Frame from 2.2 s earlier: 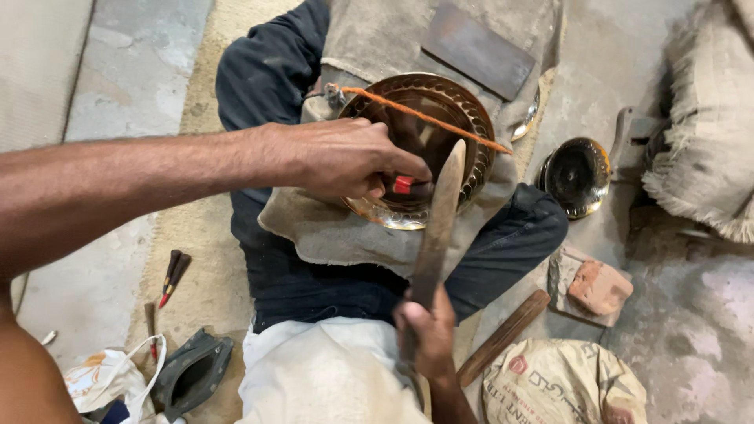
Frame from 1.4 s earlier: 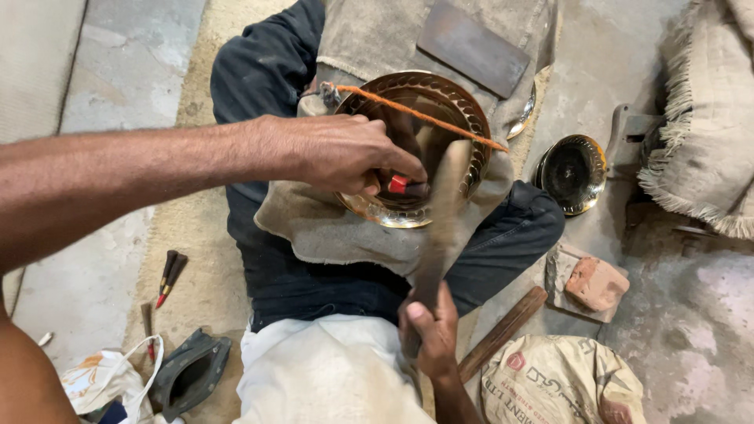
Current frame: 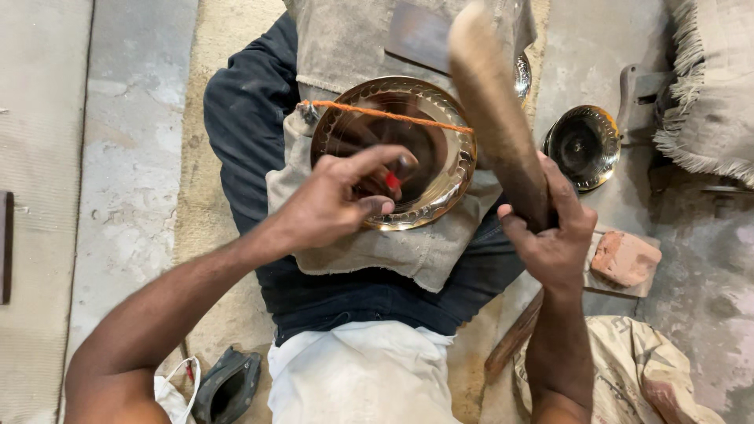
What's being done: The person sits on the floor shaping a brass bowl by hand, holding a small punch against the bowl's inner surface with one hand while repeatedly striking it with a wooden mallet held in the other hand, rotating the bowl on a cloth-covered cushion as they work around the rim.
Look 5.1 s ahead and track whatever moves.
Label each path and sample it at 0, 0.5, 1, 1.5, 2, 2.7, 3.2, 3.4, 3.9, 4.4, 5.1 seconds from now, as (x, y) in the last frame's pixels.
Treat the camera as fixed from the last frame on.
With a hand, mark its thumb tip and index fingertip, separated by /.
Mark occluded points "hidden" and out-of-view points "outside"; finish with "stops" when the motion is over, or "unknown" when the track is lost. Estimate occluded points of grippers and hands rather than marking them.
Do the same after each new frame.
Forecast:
wooden mallet stick: (503, 118) (479, 127) (446, 147) (455, 150) (480, 137) (453, 170) (476, 155) (462, 165) (461, 170) (480, 171) (461, 184)
small metal punch with red band: (391, 180) (400, 187) (399, 184) (403, 183) (404, 186) (409, 187) stops
left hand: (390, 207)/(412, 157) (396, 208)/(412, 163) (395, 201)/(412, 155) (400, 202)/(417, 156) (400, 204)/(422, 163) (406, 204)/(425, 165) (381, 196)/(430, 163) (392, 201)/(430, 166) (399, 204)/(429, 167) (399, 204)/(433, 169) (399, 207)/(435, 178)
right hand: (503, 210)/(537, 162) (494, 223)/(514, 170) (490, 219)/(505, 167) (493, 223)/(511, 172) (494, 234)/(512, 184) (491, 241)/(508, 193) (494, 238)/(519, 194) (490, 242)/(512, 199) (483, 237)/(504, 195) (487, 247)/(509, 208) (484, 256)/(505, 216)

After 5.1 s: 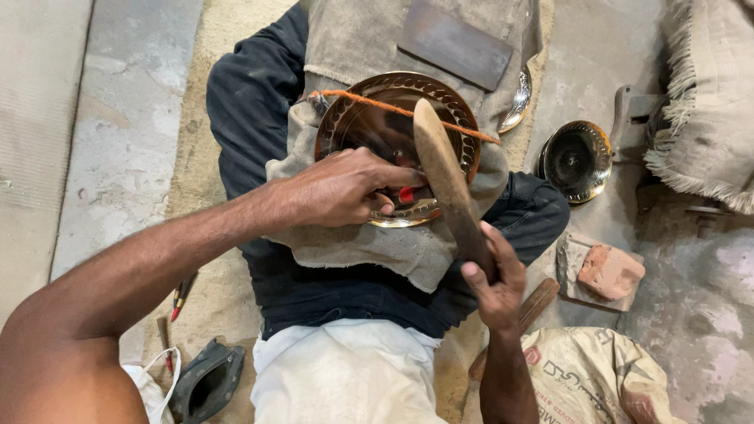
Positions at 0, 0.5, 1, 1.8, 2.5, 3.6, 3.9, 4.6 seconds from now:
wooden mallet stick: (454, 191) (468, 186) (497, 184) (490, 181) (474, 212) (458, 224) (470, 217) (451, 228)
left hand: (392, 210)/(429, 183) (389, 201)/(419, 164) (385, 195)/(426, 165) (396, 199)/(432, 166) (396, 203)/(434, 168) (389, 200)/(431, 173) (392, 203)/(433, 175) (381, 198)/(426, 179)
right hand: (472, 263)/(495, 225) (469, 261)/(504, 221) (484, 242)/(526, 202) (471, 260)/(504, 220) (467, 272)/(504, 234) (449, 290)/(489, 253) (445, 294)/(474, 253) (442, 301)/(455, 277)

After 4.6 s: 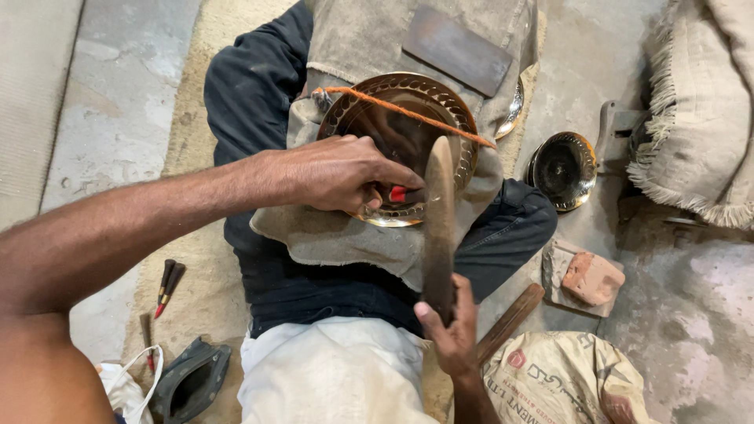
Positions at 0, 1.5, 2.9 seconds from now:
wooden mallet stick: (438, 233) (439, 240) (476, 252)
right hand: (427, 305)/(441, 282) (431, 302)/(424, 290) (429, 304)/(424, 290)

